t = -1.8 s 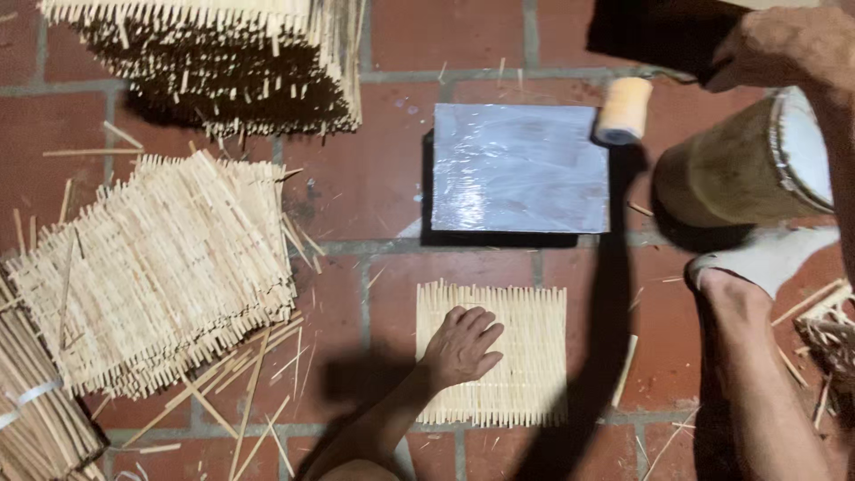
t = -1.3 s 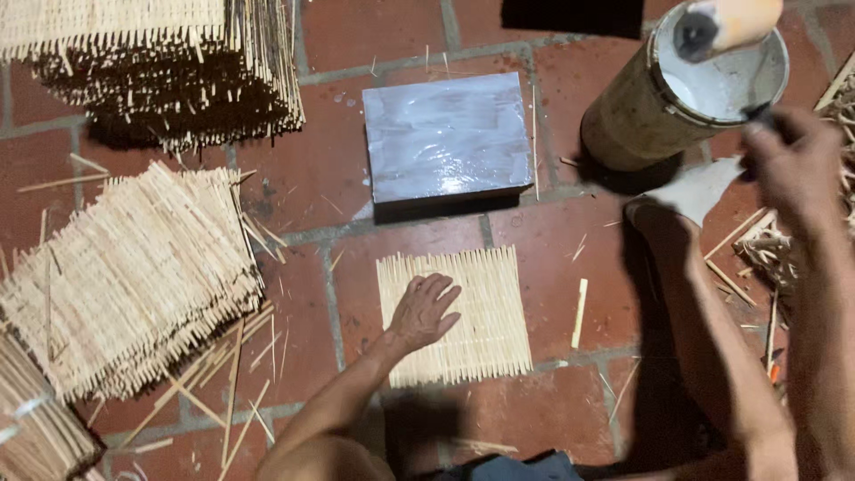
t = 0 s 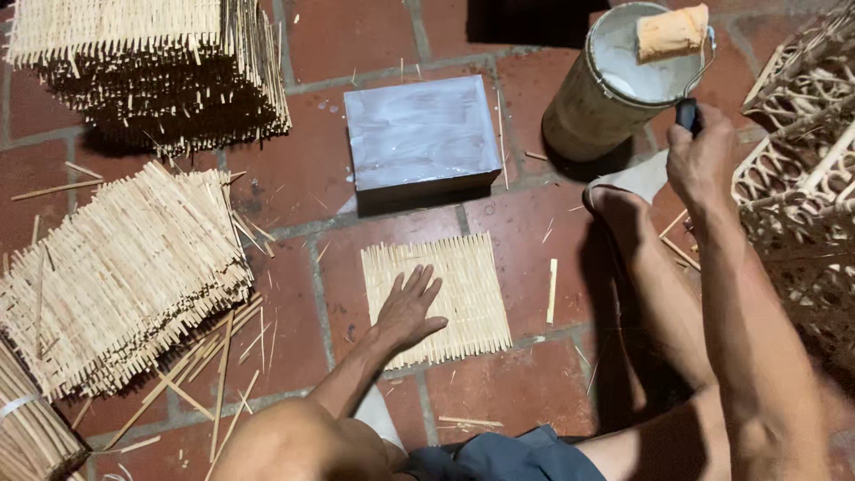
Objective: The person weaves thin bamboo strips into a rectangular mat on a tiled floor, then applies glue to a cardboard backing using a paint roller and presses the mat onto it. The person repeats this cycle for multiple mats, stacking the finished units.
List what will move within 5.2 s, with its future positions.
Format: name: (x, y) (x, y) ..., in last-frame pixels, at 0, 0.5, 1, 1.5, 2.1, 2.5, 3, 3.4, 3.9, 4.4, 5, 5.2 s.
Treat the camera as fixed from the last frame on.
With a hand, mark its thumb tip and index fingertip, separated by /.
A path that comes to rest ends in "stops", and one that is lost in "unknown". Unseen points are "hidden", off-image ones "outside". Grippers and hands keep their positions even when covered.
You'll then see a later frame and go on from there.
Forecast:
paint roller with black handle: (675, 37) (654, 94) (667, 190) stops
glue-coated cardboard sheet: (422, 132) (422, 132) (422, 132) (424, 130) (446, 230) (434, 298) (434, 295) (437, 291) (436, 290) (439, 290) (413, 299) (407, 355)
woven bamboo mat: (436, 301) (436, 301) (436, 301) (436, 301) (436, 301) (436, 301) (436, 301) (436, 301) (436, 301) (436, 288) (403, 286) (384, 338)
left hand: (441, 325)/(436, 280) (446, 317)/(433, 275) (327, 135)/(339, 155) (343, 115)/(358, 146) (338, 234)/(345, 246) (365, 325)/(361, 309) (368, 323)/(370, 316) (369, 318)/(375, 313) (366, 315)/(371, 304) (375, 311)/(376, 296) (371, 310)/(366, 305) (376, 315)/(380, 309)
right hand: (682, 133)/(687, 123) (655, 195)/(668, 176) (498, 111)/(504, 131) (492, 103)/(502, 127) (579, 201)/(537, 210) (513, 298)/(509, 284) (508, 308)/(507, 281) (512, 310)/(508, 278) (514, 310)/(510, 278) (489, 280)/(499, 275) (462, 305)/(461, 292) (462, 351)/(458, 344)

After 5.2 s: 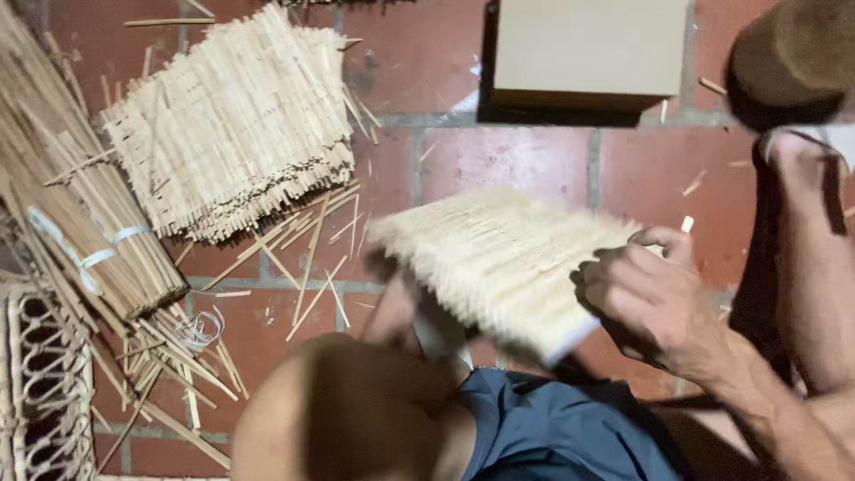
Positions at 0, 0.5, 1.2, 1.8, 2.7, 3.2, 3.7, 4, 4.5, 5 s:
glue-coated cardboard sheet: (514, 287) (534, 252) (540, 117) hidden hidden hidden hidden hidden hidden hidden
woven bamboo mat: (497, 265) (533, 243) (549, 101) (561, 92) (583, 80) (593, 97) (594, 115) (565, 109) stops
left hand: (472, 236)/(474, 230) (420, 232)/(432, 209) (455, 86)/(450, 78) (463, 107)/(456, 85) (486, 129)/(482, 92) (477, 162)/(474, 122) (482, 166)/(479, 120) (472, 139)/(469, 101) (469, 167)/(473, 178) (468, 177)/(471, 180)
right hand: (595, 301)/(594, 294) (671, 253)/(688, 229) (609, 147)/(627, 131) (615, 143)/(629, 128) (627, 142)/(646, 118) (646, 155)/(667, 124) (659, 175)/(678, 148) (636, 156)/(647, 135) (638, 158)/(646, 145) (639, 160)/(647, 144)

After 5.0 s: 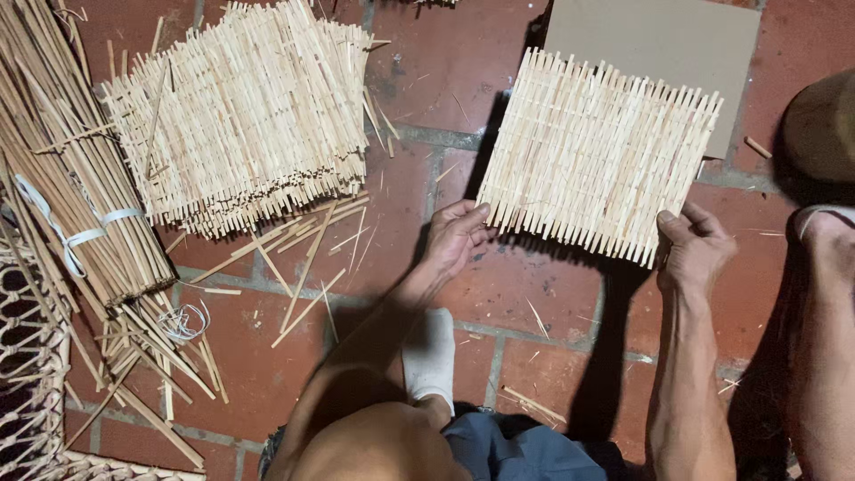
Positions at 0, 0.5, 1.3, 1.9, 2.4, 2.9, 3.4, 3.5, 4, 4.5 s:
woven bamboo mat: (597, 156) (588, 160) (570, 200) (614, 225) (545, 182) outside outside outside outside outside
left hand: (483, 208)/(486, 212) (458, 209)/(466, 197) (443, 204)/(438, 166) (447, 228)/(452, 182) (402, 182)/(402, 147) outside outside outside outside unknown
right hand: (666, 218)/(677, 202) (659, 219)/(671, 206) (662, 285)/(691, 258) (689, 301)/(730, 271) (626, 250)/(651, 219) outside outside outside outside outside

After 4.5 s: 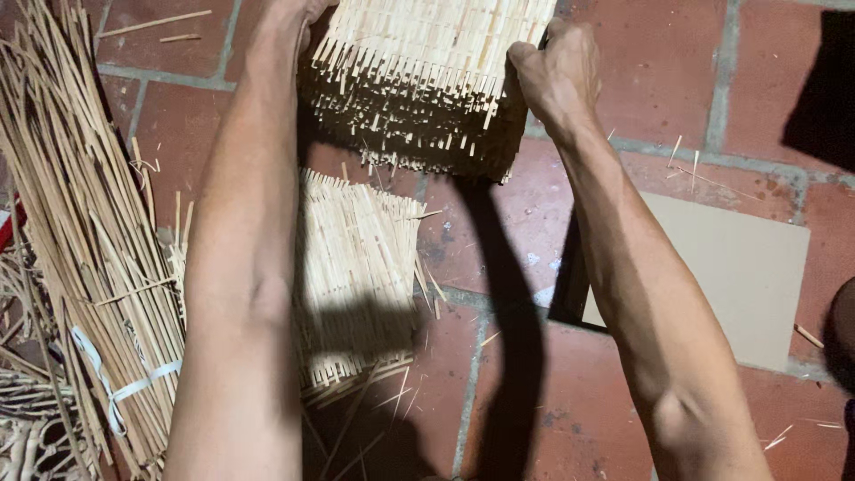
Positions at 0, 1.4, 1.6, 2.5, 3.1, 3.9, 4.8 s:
woven bamboo mat: (434, 29) (422, 72) hidden hidden hidden hidden hidden
woven bamboo mat with protruding cross strips: (341, 274) (341, 274) (341, 274) (341, 274) (300, 263) (303, 257) (488, 403)
right hand: (520, 50)/(525, 32) (607, 463)/(615, 439) (611, 467)/(615, 450) (424, 326)/(425, 297) (377, 297)/(377, 273) (350, 302)/(357, 285) (596, 343)/(547, 334)

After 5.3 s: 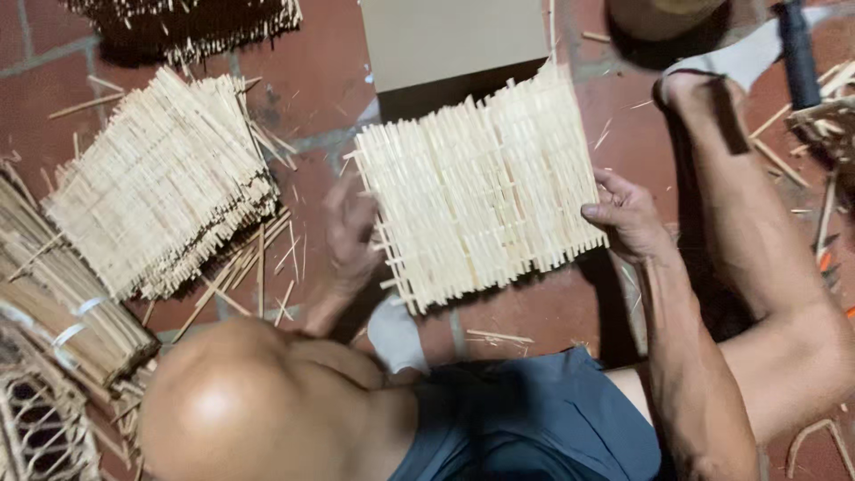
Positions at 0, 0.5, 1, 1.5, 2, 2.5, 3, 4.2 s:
flat bamboo stick tool: (593, 181) (593, 181) (608, 198) (568, 93) (546, 99) (547, 107) (578, 113) (545, 135)
left hand: (384, 217)/(373, 197) (300, 237)/(301, 229) (498, 231)/(492, 191) (554, 253)/(559, 203) (553, 253)/(558, 205) (554, 251)/(559, 201) (555, 250)/(559, 200) (555, 246)/(545, 208)
right hand: (583, 210)/(576, 172) (557, 220)/(562, 208) (607, 233)/(617, 229) (557, 113)/(553, 124) (545, 110)/(544, 120) (545, 123)/(544, 131) (559, 119)/(560, 117) (529, 136)/(529, 137)

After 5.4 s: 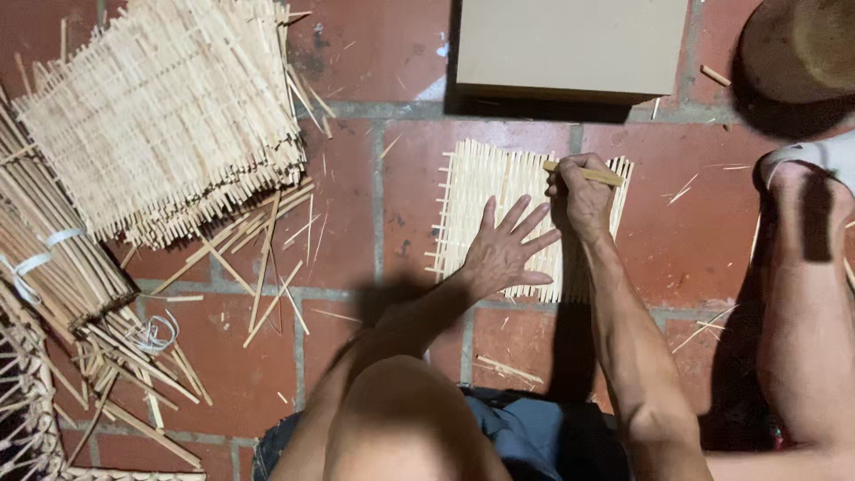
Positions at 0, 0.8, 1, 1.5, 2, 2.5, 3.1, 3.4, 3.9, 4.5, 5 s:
flat bamboo stick tool: (584, 174) (546, 163) (547, 160) (518, 161) (548, 149) (535, 164) (576, 173) (568, 176) (618, 180) (599, 185) (675, 202)
left hand: (550, 285)/(558, 229) (533, 279)/(534, 228) (528, 278)/(524, 234) (518, 279)/(505, 250) (527, 277)/(522, 234) (530, 281)/(525, 237) (550, 277)/(549, 225) (549, 279)/(545, 230) (555, 279)/(557, 222) (561, 281)/(566, 230) (560, 284)/(570, 236)
right hand: (567, 160)/(564, 165) (529, 152)/(526, 159) (527, 148)/(524, 153) (498, 150)/(497, 156) (527, 140)/(526, 144) (519, 155)/(516, 161) (563, 163)/(562, 168) (551, 163)/(546, 166) (595, 163)/(592, 166) (585, 175)/(579, 178) (655, 182)/(650, 185)

